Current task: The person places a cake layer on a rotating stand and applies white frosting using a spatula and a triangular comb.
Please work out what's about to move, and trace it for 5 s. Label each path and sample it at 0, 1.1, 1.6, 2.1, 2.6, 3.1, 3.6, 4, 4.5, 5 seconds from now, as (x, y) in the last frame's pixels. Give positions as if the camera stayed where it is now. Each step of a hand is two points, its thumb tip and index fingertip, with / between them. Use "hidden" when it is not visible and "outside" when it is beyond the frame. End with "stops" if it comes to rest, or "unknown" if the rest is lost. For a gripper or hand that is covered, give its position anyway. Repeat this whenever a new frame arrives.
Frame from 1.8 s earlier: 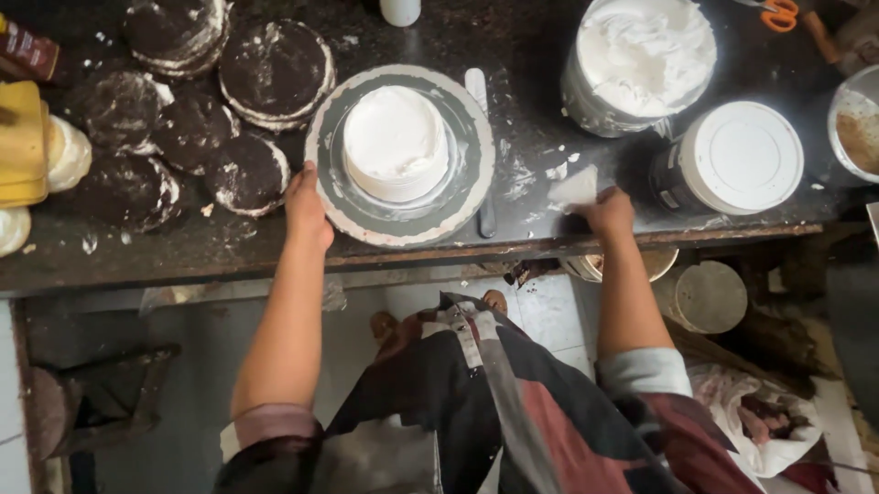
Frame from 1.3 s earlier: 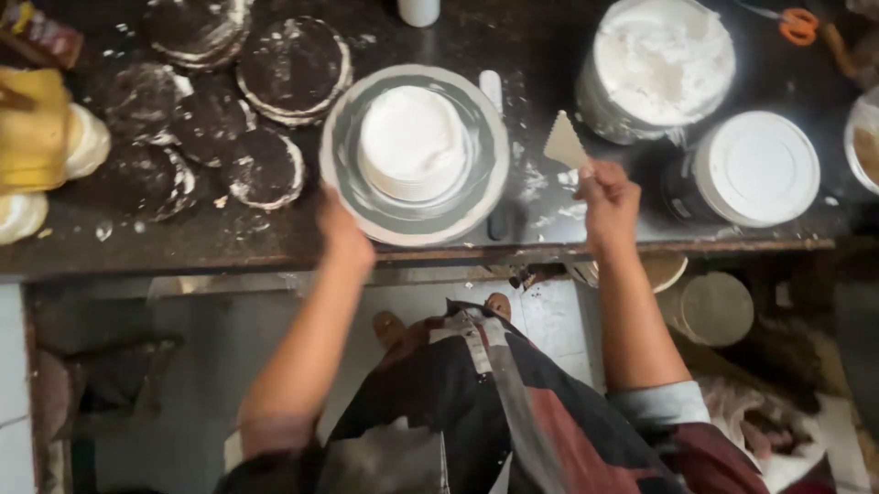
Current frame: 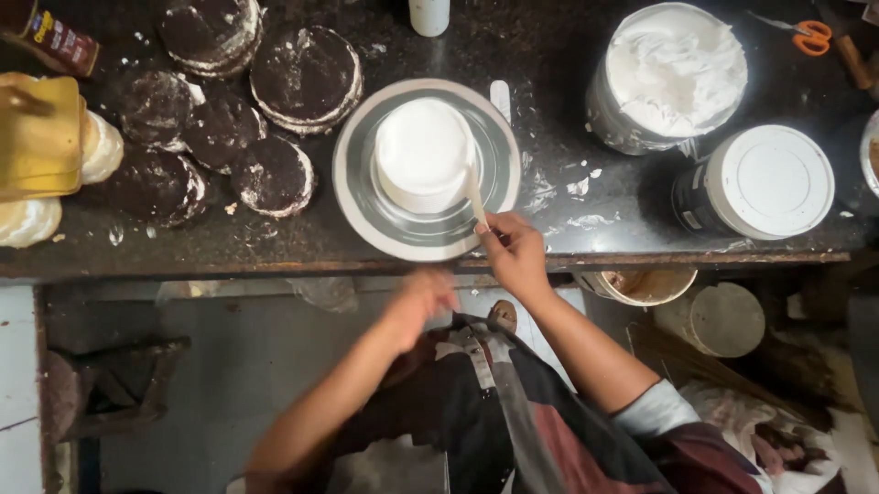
white triangular icing comb: (475, 192) (466, 209) (611, 137) (615, 192) (652, 216) stops
long metal spatula with black handle: (501, 107) (501, 107) (501, 107) (501, 107) (542, 131) outside outside outside hidden (841, 226)
left hand: (426, 277)/(434, 277) (453, 298)/(459, 292) (409, 280)/(405, 262) (382, 257)/(385, 254) (451, 270)/(456, 268) (577, 266)/(575, 238) (621, 294)/(615, 271) (546, 244)/(520, 211) (617, 259)/(587, 240) (535, 268)/(517, 255)
right hand: (482, 227)/(479, 214) (477, 242)/(474, 233) (627, 183)/(626, 164) (624, 219)/(629, 211) (497, 212)/(519, 180) (581, 197)/(571, 190) (878, 165)/outside (702, 139)/(691, 122) (693, 170)/(696, 185) (661, 148)/(655, 129)

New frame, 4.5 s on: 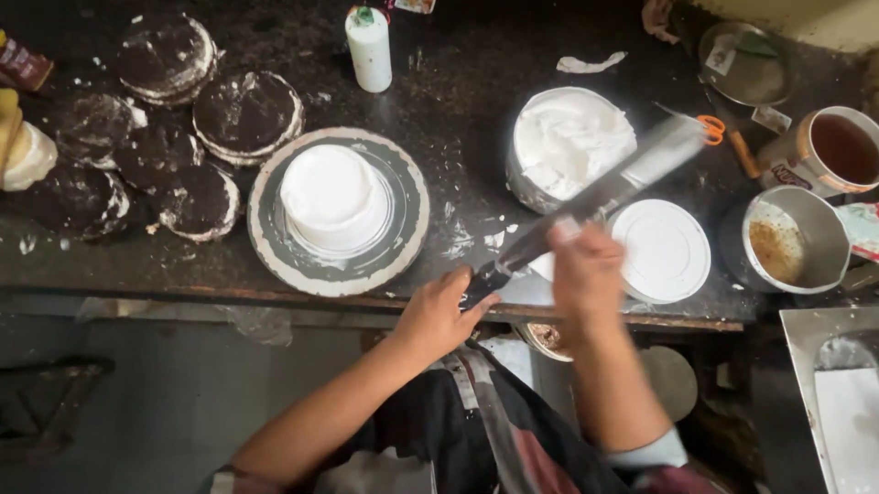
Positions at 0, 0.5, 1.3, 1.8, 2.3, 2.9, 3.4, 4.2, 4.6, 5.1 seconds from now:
long metal spatula with black handle: (584, 206) (426, 200) (266, 251) (79, 282) (333, 215) (357, 211) (285, 167) (400, 215) (367, 177) (299, 185)
left hand: (493, 299)/(470, 279) (418, 298)/(409, 285) (352, 318)/(351, 328) (313, 356)/(314, 342) (348, 308)/(344, 307) (320, 273)/(323, 276) (339, 291)/(351, 294) (395, 304)/(393, 311) (312, 278)/(323, 282) (309, 273)/(317, 277)
right hand: (563, 227)/(561, 240) (566, 209)/(562, 191) (411, 291)/(402, 263) (454, 320)/(455, 314) (489, 260)/(509, 226) (452, 273)/(449, 244) (390, 225)/(384, 211) (451, 264)/(457, 234) (451, 240)/(449, 226) (396, 243)/(403, 237)

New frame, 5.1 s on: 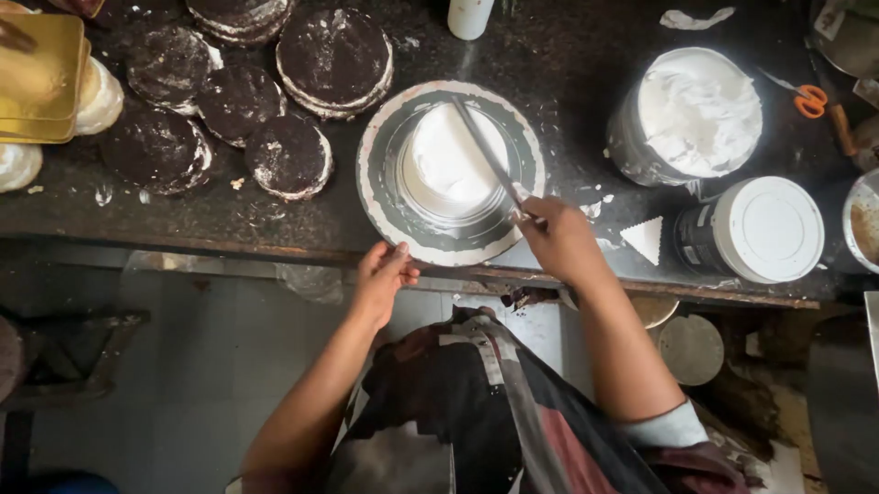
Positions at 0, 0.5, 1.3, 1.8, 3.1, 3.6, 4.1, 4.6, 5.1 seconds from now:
long metal spatula with black handle: (497, 167) (720, 255) (566, 178) (472, 169) (554, 157) (526, 170) (536, 138) (561, 185) (554, 154)
left hand: (406, 249)/(411, 253) (573, 318)/(560, 307) (400, 228)/(382, 219) (431, 261)/(426, 263) (400, 218)/(373, 210) (418, 249)/(404, 235) (509, 272)/(507, 274) (491, 276)/(487, 294) (400, 220)/(391, 215)
right hand: (519, 221)/(522, 214) (681, 225)/(673, 207) (577, 244)/(582, 225) (498, 211)/(495, 201) (567, 233)/(572, 213) (543, 223)/(552, 212) (523, 210)/(519, 201) (716, 215)/(706, 191) (573, 221)/(575, 208)

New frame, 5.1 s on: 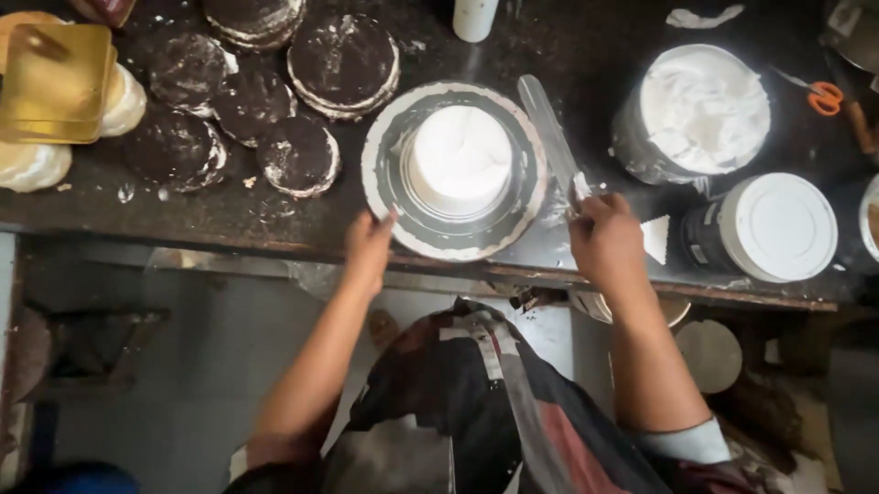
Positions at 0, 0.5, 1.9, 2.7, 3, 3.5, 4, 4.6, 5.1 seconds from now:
long metal spatula with black handle: (556, 151) (499, 159) (574, 150) (455, 196) (675, 220) (549, 183) (561, 149) (498, 155) (572, 147)
left hand: (402, 215)/(394, 209) (420, 237)/(407, 229) (396, 209)/(386, 203) (443, 275)/(437, 259) (541, 291)/(539, 278) (506, 278)/(505, 286) (411, 228)/(388, 208) (406, 228)/(375, 188) (509, 280)/(505, 281)
right hand: (573, 219)/(576, 206) (521, 211)/(526, 204) (582, 217)/(592, 208) (493, 232)/(488, 227) (647, 223)/(640, 220) (551, 245)/(557, 219) (567, 212)/(578, 203) (506, 205)/(517, 198) (553, 222)/(545, 211)

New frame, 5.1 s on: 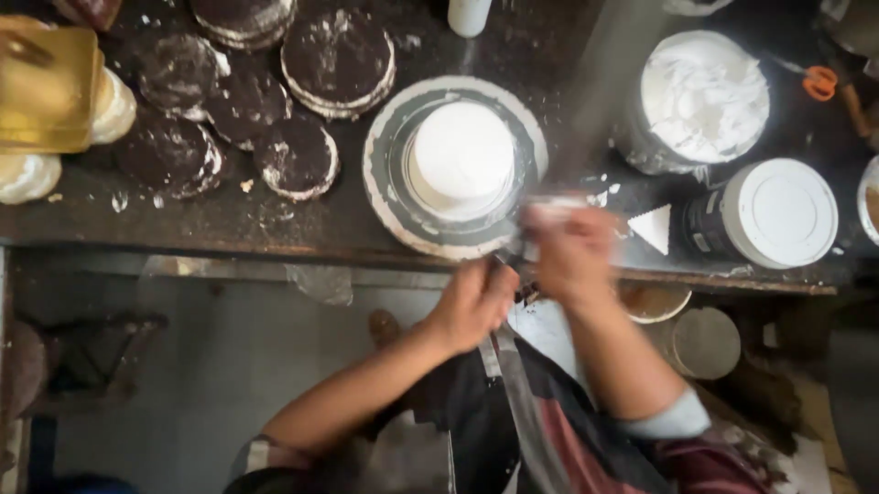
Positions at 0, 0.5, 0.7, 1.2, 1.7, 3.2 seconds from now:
round grey cake turntable: (455, 167) (455, 167) (455, 167) (456, 157) (453, 154) (424, 170)
white frosted cake: (463, 155) (463, 155) (463, 155) (464, 145) (461, 141) (435, 151)
long metal spatula with black handle: (577, 137) (551, 162) (548, 151) (537, 141) (490, 150) (295, 244)
left hand: (516, 276)/(511, 276) (490, 244)/(479, 278) (513, 257)/(497, 262) (402, 227)/(367, 198) (413, 229)/(373, 200) (378, 341)/(353, 307)
right hand: (558, 215)/(549, 204) (638, 196)/(629, 174) (534, 225)/(550, 187) (548, 199)/(555, 191) (508, 202)/(513, 195) (347, 303)/(331, 273)

